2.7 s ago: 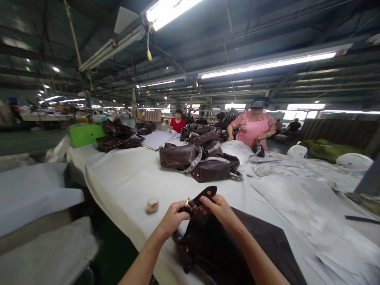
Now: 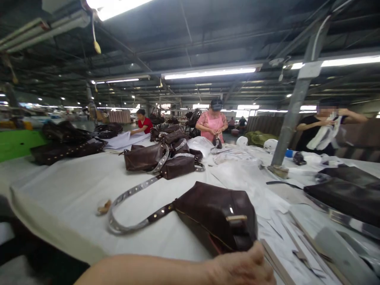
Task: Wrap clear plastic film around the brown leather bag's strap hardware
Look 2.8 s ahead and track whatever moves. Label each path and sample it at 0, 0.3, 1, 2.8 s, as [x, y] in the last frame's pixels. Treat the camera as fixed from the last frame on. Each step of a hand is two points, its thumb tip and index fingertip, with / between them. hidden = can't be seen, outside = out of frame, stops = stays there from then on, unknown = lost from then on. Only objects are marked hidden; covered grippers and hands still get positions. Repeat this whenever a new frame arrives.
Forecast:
brown leather bag with studded strap: [217, 214] [212, 222] [203, 204] hidden
left hand: [250, 274]/[247, 266] outside [223, 258]/[222, 254] unknown
right hand: [219, 230]/[209, 232] [241, 241]/[229, 238] [230, 233]/[228, 226] [263, 205]/[258, 204]

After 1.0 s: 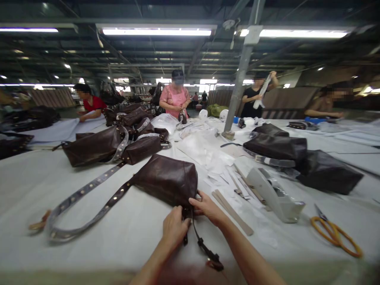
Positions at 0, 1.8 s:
right hand: [190, 198]/[190, 192] [216, 167]/[213, 167]

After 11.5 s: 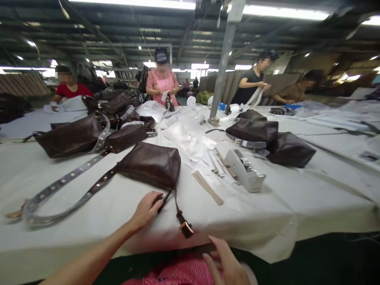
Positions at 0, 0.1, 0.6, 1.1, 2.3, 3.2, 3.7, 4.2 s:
brown leather bag with studded strap: [151, 166] [149, 165] [148, 162] [151, 158] [149, 164] stops
small clear plastic film piece: hidden hidden hidden hidden [209, 187] [186, 192] [157, 219] [160, 216]
left hand: [160, 200]/[163, 198] [168, 198]/[169, 195] [174, 190]/[176, 192] [176, 187]/[178, 191] [209, 188]/[209, 193] [190, 190]/[189, 194] [162, 205]/[158, 213] [160, 211]/[159, 216]
right hand: [202, 250]/[203, 230] [195, 239]/[197, 219] [216, 196]/[214, 201] [208, 173]/[207, 167] [218, 195]/[219, 199] [215, 172]/[215, 174] [183, 202]/[185, 192] [173, 195]/[175, 194]

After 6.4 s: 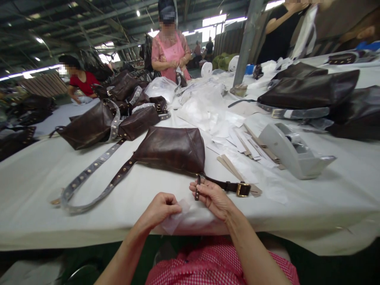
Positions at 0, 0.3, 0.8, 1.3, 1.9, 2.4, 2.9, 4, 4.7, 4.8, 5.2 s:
small clear plastic film piece: [176, 216] [180, 216] [182, 218] [183, 217] [186, 219] [189, 217] [191, 212] [195, 198] [190, 195] [192, 189] [188, 183]
left hand: [181, 210]/[175, 212] [185, 211]/[179, 213] [189, 210]/[181, 214] [189, 211]/[180, 213] [193, 211]/[185, 214] [196, 205]/[191, 209] [198, 194]/[197, 199] [197, 178]/[196, 185] [194, 186]/[192, 186] [194, 187]/[191, 185] [192, 187]/[186, 182]
right hand: [196, 186]/[196, 182] [196, 186]/[196, 182] [196, 187]/[198, 181] [197, 186]/[199, 181] [198, 187]/[200, 182] [199, 188]/[200, 181] [203, 184]/[202, 185] [210, 185]/[201, 174] [210, 189]/[203, 179] [210, 189]/[203, 179] [192, 180]/[186, 177]

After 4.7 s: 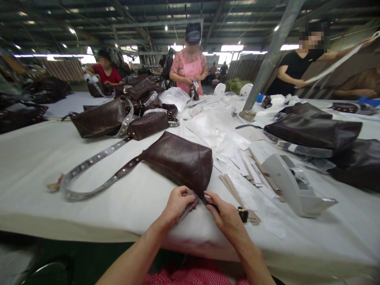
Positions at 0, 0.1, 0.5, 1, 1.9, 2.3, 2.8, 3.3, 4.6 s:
small clear plastic film piece: [189, 207] [191, 202] [189, 195] [190, 194] [189, 202] [186, 197] [185, 199] [189, 201] [181, 215]
left hand: [194, 200]/[192, 198] [194, 201]/[192, 198] [192, 200]/[188, 193] [192, 198]/[195, 198] [191, 204]/[190, 205] [188, 204]/[190, 205] [190, 203]/[191, 207] [194, 200]/[188, 202] [193, 209]/[194, 212]
right hand: [210, 206]/[204, 194] [210, 206]/[205, 194] [194, 192]/[188, 188] [195, 188]/[194, 192] [197, 216]/[190, 218] [194, 195]/[186, 190] [189, 197]/[186, 200] [195, 198]/[186, 203] [191, 197]/[189, 199]

